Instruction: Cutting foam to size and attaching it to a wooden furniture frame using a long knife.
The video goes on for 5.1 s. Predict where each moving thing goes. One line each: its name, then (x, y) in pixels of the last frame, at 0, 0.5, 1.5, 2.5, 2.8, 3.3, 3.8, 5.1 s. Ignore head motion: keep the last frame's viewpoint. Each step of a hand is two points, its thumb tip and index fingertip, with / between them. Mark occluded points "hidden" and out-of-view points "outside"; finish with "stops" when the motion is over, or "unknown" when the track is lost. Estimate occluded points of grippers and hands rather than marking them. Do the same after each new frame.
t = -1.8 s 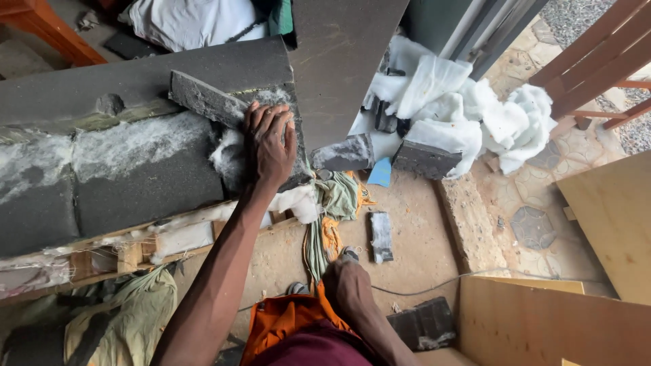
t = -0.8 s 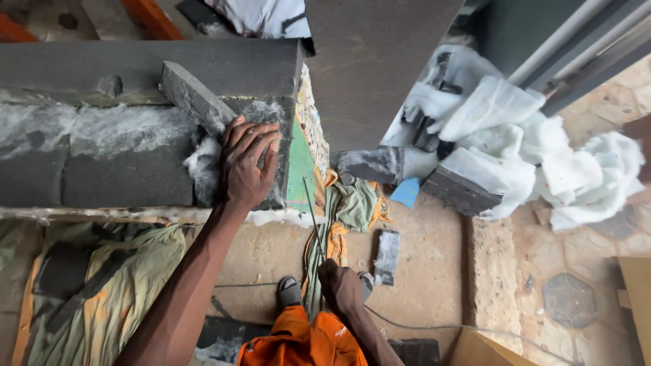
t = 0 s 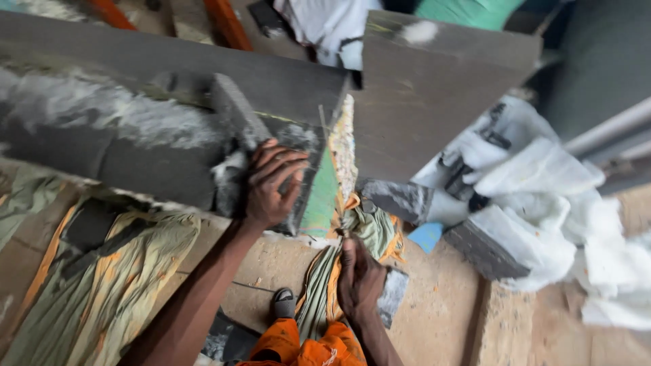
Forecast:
long knife with wrapped handle: (336, 191) (335, 154) hidden hidden hidden hidden hidden hidden
long dark gray foam sheet: (163, 66) (163, 66) (163, 66) (163, 66) (44, 62) (69, 74) (125, 82) (75, 83)
small gray foam offcut strip: (242, 114) (269, 123) (288, 133) hidden hidden hidden hidden hidden
left hand: (300, 174)/(306, 164) (284, 194)/(295, 167) (105, 234)/(91, 222) (28, 157)/(18, 145) (16, 143)/(8, 133) (33, 137)/(22, 135) (47, 135)/(39, 138) (66, 58)/(67, 49)
right hand: (346, 244)/(345, 234) (324, 209)/(329, 209) (280, 167)/(277, 170) (119, 100)/(133, 107) (67, 49)/(80, 52) (97, 74)/(97, 73) (151, 95)/(143, 91) (105, 114)/(123, 116)

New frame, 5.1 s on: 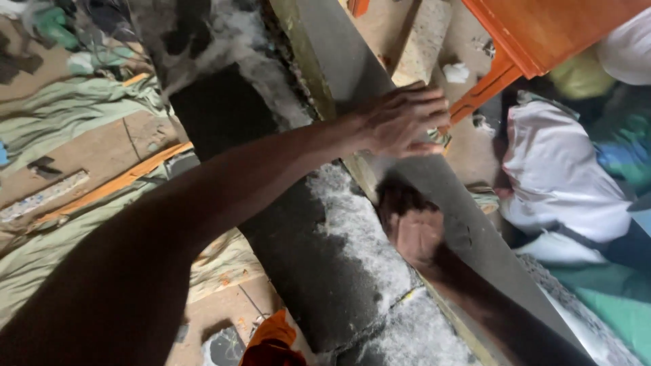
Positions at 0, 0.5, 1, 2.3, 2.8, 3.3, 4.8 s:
long dark gray foam sheet: (422, 181) (421, 178) (430, 174) (436, 190) (446, 191) (442, 193) (462, 188)
left hand: (441, 142)/(443, 119) (435, 143)/(431, 121) (425, 147)/(423, 119) (422, 149)/(431, 116) (442, 147)/(445, 115) (445, 149)/(444, 116) (441, 168)/(441, 129)
right hand: (393, 210)/(402, 219) (386, 204)/(402, 203) (385, 186)/(392, 191) (451, 245)/(447, 241) (500, 244)/(481, 222) (436, 256)/(438, 251) (521, 301)/(490, 265)

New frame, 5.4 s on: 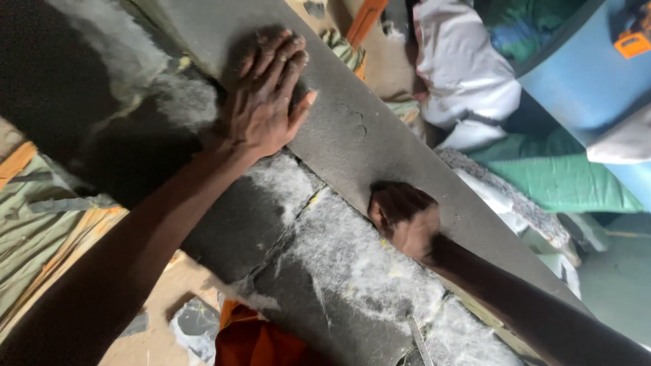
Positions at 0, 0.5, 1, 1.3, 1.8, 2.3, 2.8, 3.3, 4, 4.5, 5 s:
long dark gray foam sheet: (325, 117) (311, 111) (338, 97) (338, 84) (355, 129) (346, 125) (377, 154) (389, 167) (448, 225) (446, 228) (447, 245)
left hand: (315, 91)/(304, 51) (383, 234)/(389, 212) (432, 162)/(426, 154) (423, 174)/(434, 143) (428, 190)/(429, 155) (452, 199)/(461, 175) (451, 201)/(454, 177) (462, 202)/(469, 174) (469, 338)/(519, 261) (535, 344)/(527, 267) (573, 343)/(551, 299)
right hand: (410, 197)/(383, 188) (406, 147)/(397, 151) (441, 176)/(451, 156) (430, 187)/(442, 162) outside (438, 229)/(456, 204) (523, 290)/(550, 291) outside (514, 361)/(515, 358) (509, 358)/(517, 354) outside

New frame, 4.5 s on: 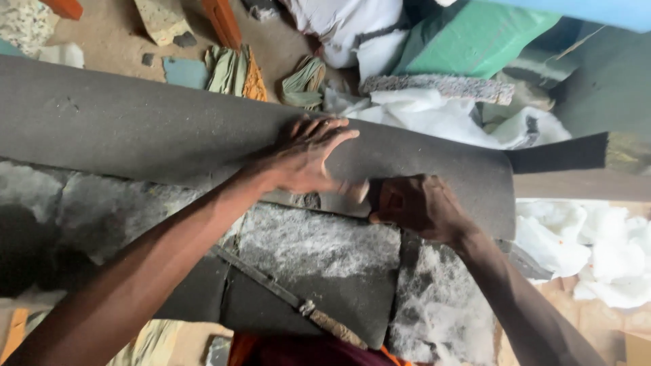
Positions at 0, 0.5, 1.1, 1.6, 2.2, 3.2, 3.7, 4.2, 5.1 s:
long dark gray foam sheet: (209, 140) (211, 154) (231, 160) (190, 128) (133, 157) (160, 145) (158, 123) (48, 154) (75, 130)
left hand: (363, 190)/(357, 133) (415, 171)/(392, 147) (397, 160)/(390, 139) (410, 171)/(406, 144) (285, 123)/(258, 89) (169, 98)/(147, 73) (232, 114)/(237, 113) (94, 141)/(87, 131) outside
right hand: (374, 215)/(385, 208) (386, 237)/(380, 228) (415, 188)/(403, 223) (432, 173)/(436, 205) (342, 176)/(340, 205) (351, 167)/(354, 158) unknown

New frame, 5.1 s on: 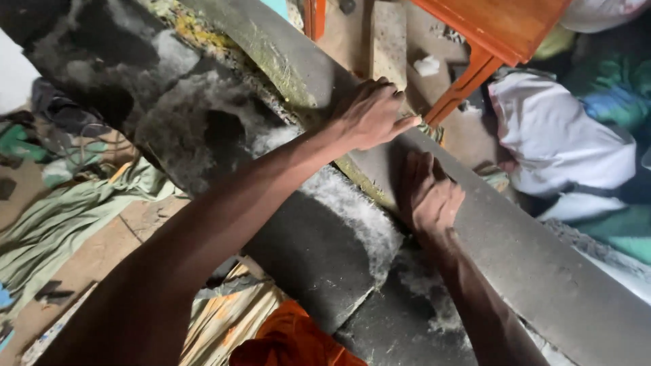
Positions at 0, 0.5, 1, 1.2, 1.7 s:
long dark gray foam sheet: (473, 219) (481, 226) (488, 222) (490, 228) (477, 231)
left hand: (412, 121)/(393, 107) (407, 138)/(396, 111) (411, 141)/(393, 116) (411, 139)/(396, 116) (405, 134)/(396, 113)
right hand: (414, 162)/(424, 161) (415, 160)/(419, 164) (397, 158)/(407, 162) (410, 161)/(413, 163) (394, 170)/(405, 166)

